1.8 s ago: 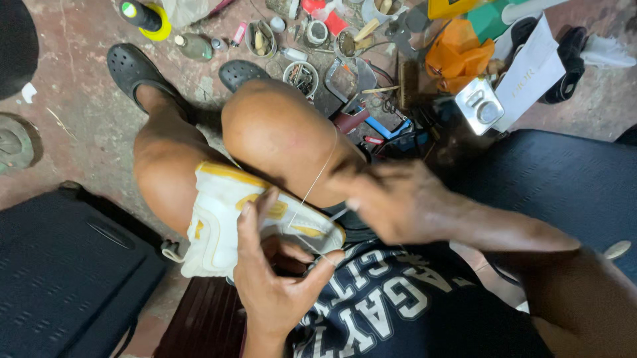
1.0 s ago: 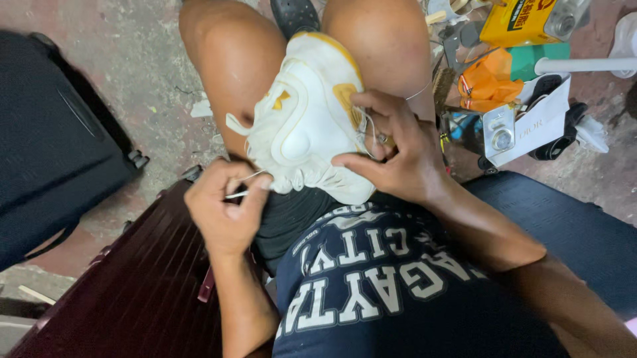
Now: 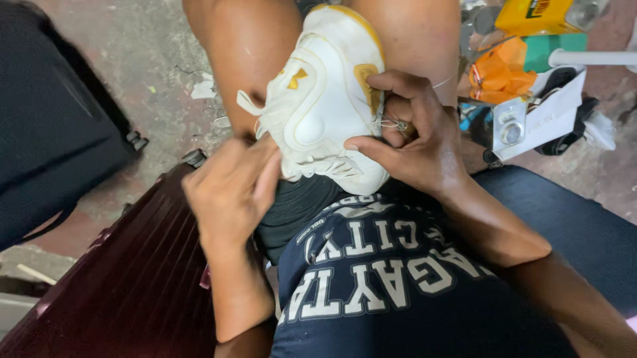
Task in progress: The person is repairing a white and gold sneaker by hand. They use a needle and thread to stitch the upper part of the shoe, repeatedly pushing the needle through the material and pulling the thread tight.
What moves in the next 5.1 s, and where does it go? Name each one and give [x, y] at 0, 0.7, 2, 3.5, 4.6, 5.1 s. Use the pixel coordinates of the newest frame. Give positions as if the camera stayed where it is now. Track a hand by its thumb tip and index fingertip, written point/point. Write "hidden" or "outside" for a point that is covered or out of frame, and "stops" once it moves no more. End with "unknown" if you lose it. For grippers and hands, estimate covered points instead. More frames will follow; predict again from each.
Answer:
white and gold sneaker: [323, 104] [315, 99] [312, 101] [324, 100] [330, 107] [342, 95]
stitching awl needle: [402, 126] [391, 127] [381, 125] [373, 122] [377, 111] [390, 105]
white thread: [383, 122] [436, 81] [412, 61] [417, 68] [429, 59] [268, 175]
left hand: [266, 153]/[261, 152] [267, 145]/[250, 160] [273, 149]/[249, 163] [324, 141]/[326, 127] [268, 151]/[265, 131] [242, 181]/[247, 186]
right hand: [350, 141]/[380, 79] [344, 144]/[370, 80] [353, 130]/[371, 134] [389, 132]/[379, 114] [369, 112]/[386, 104] [396, 114]/[402, 102]

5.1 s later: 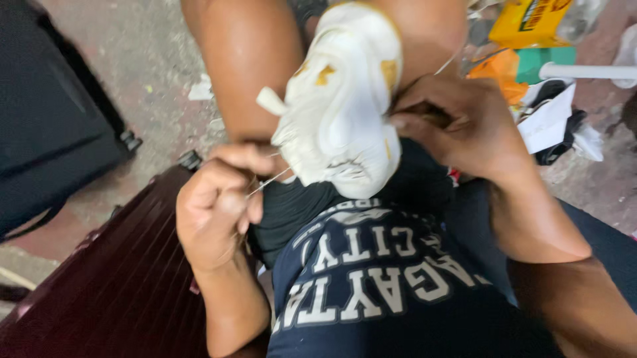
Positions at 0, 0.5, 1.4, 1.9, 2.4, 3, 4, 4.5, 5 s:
white and gold sneaker: [343, 104] [320, 116] [324, 107] [327, 110] [351, 95] [332, 98] [326, 94] [334, 103] [320, 111]
stitching awl needle: [390, 115] hidden hidden [405, 110] [429, 128] [403, 138] [436, 134] [457, 131] hidden
white thread: [269, 181] [418, 59] [416, 58] [376, 120] [394, 130] [356, 144] [395, 87] [401, 77] [397, 81]
left hand: [244, 186]/[249, 191] [293, 154]/[289, 152] [311, 144]/[310, 137] [313, 150]/[316, 142] [316, 157]/[301, 143] [360, 150]/[361, 115] [403, 161]/[373, 61] [280, 167]/[248, 122] [272, 166]/[255, 153]
right hand: [395, 125]/[401, 113] [373, 134]/[380, 125] [385, 130]/[383, 114] [385, 137]/[437, 113] [410, 141]/[443, 124] [384, 154]/[391, 126] [569, 37]/[568, 8] [439, 139]/[424, 90] [419, 134]/[421, 127]

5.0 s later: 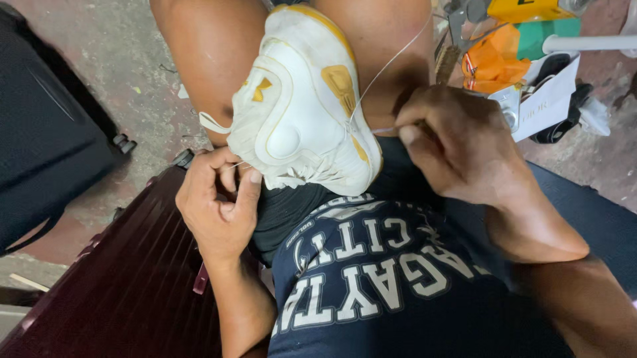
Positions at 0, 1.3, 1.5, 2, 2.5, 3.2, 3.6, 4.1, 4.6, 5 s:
stitching awl needle: hidden [376, 126] [378, 126] [393, 111] [441, 110] [346, 129] [334, 147] [382, 124] [423, 104] [354, 118]
white thread: [383, 72] [170, 154] [225, 145] [421, 45] [401, 113] [330, 52] [326, 63] [445, 71] [424, 77] [424, 77]
left hand: [257, 167]/[238, 155] [82, 165]/[93, 202] [163, 164]/[165, 175] [255, 134]/[243, 140] [220, 151]/[227, 158] [280, 150]/[269, 126] [290, 163]/[281, 156] [298, 175]/[290, 152] [312, 134]/[309, 110] [311, 137]/[309, 115]
right hand: [407, 129]/[408, 122] [328, 148]/[346, 90] [347, 155]/[366, 69] [362, 152]/[374, 77] [409, 118]/[421, 124] [311, 123]/[332, 129] [304, 124]/[326, 129] [558, 30]/[536, 55] [436, 109]/[428, 95] [375, 128]/[359, 113]

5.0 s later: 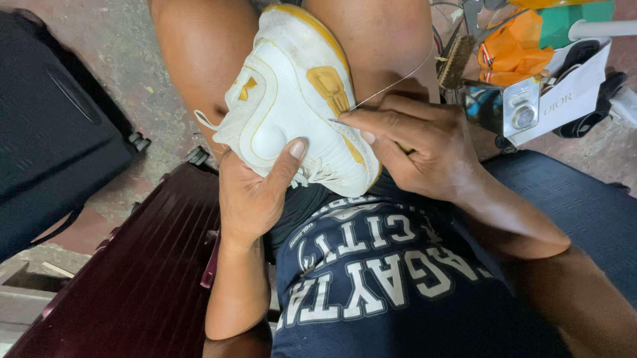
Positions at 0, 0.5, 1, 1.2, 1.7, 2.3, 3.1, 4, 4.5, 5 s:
white and gold sneaker: [294, 104] [296, 104] [296, 110] [290, 109] [327, 108] [317, 108] [309, 106] [302, 108] [305, 112] [307, 107]
stitching awl needle: [343, 122] [341, 116] [353, 114] [357, 113] [369, 111] [367, 109] [391, 108] hidden hidden hidden
white thread: [393, 85] [393, 85] [393, 85] [330, 117] [219, 175] [168, 172] [224, 199] hidden hidden hidden
left hand: [300, 143]/[298, 121] [303, 145]/[297, 123] [306, 142]/[303, 123] [302, 145]/[301, 129] [239, 182]/[212, 156] [121, 190]/[102, 180] [196, 187]/[217, 188] [296, 147]/[298, 135] [301, 151]/[301, 136] [299, 153]/[300, 151]
right hand: [366, 132]/[348, 117] [371, 134]/[348, 113] [358, 133]/[360, 123] [332, 123]/[343, 116] [380, 116]/[384, 110] [373, 113]/[373, 106] [362, 115]/[368, 107] [352, 133]/[369, 115] [348, 132]/[367, 115] [352, 128]/[374, 117]

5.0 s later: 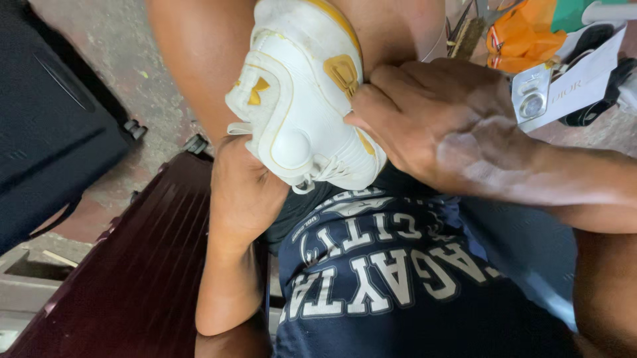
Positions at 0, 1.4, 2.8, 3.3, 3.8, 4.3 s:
white and gold sneaker: [309, 99] [304, 102] [323, 95] [315, 95] [314, 96] [308, 90]
stitching awl needle: hidden [374, 107] [422, 134] [455, 98] [484, 67] hidden
white thread: hidden [415, 55] [375, 128] [366, 128] [408, 56] [404, 46]
left hand: [300, 148]/[302, 146] [290, 154]/[296, 151] [345, 170]/[340, 118] [405, 163]/[349, 71] [404, 162]/[336, 64] [376, 161]/[333, 81]
right hand: [356, 122]/[380, 110] [351, 137]/[404, 109] [392, 142]/[401, 130] [376, 132]/[382, 117] [525, 10]/[498, 3] [404, 136]/[393, 90]

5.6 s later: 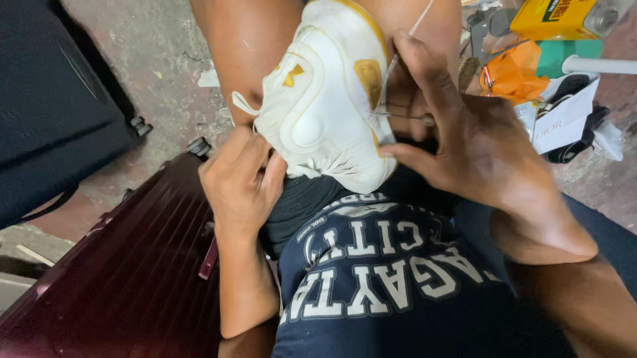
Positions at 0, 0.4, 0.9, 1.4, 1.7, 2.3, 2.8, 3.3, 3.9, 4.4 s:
white and gold sneaker: [326, 99] [319, 95] [335, 99] [324, 100] [326, 98] [326, 107] [336, 107] [338, 106] [349, 110] [331, 104]
stitching awl needle: [426, 119] [412, 86] [405, 104] [399, 117] [436, 109] [418, 116] [403, 121] [409, 123] [437, 110] hidden
white thread: [396, 58] [382, 68] [453, 81] [438, 69] [394, 115] [415, 30] [238, 140] [421, 20] [442, 62] [451, 80]
maroon ribbed suitcase: [129, 273] [129, 273] [129, 273] [129, 273] [129, 273] [129, 273] [129, 273] [150, 296] [151, 275] [157, 257]
left hand: [280, 144]/[266, 142] [274, 131]/[261, 131] [216, 137]/[191, 124] [259, 147]/[240, 176] [230, 158]/[242, 173] [288, 159]/[286, 152] [204, 141]/[193, 133] [139, 282]/[59, 315] [73, 282]/[26, 298] [304, 158]/[295, 133]
right hand: [396, 153]/[411, 48] [378, 120]/[396, 39] [515, 69]/[514, 55] [373, 137]/[393, 107] [391, 120]/[407, 120] [333, 122]/[348, 132] [363, 114]/[381, 116] [362, 119]/[380, 113] [399, 105]/[406, 112] [596, 29]/[588, 38]

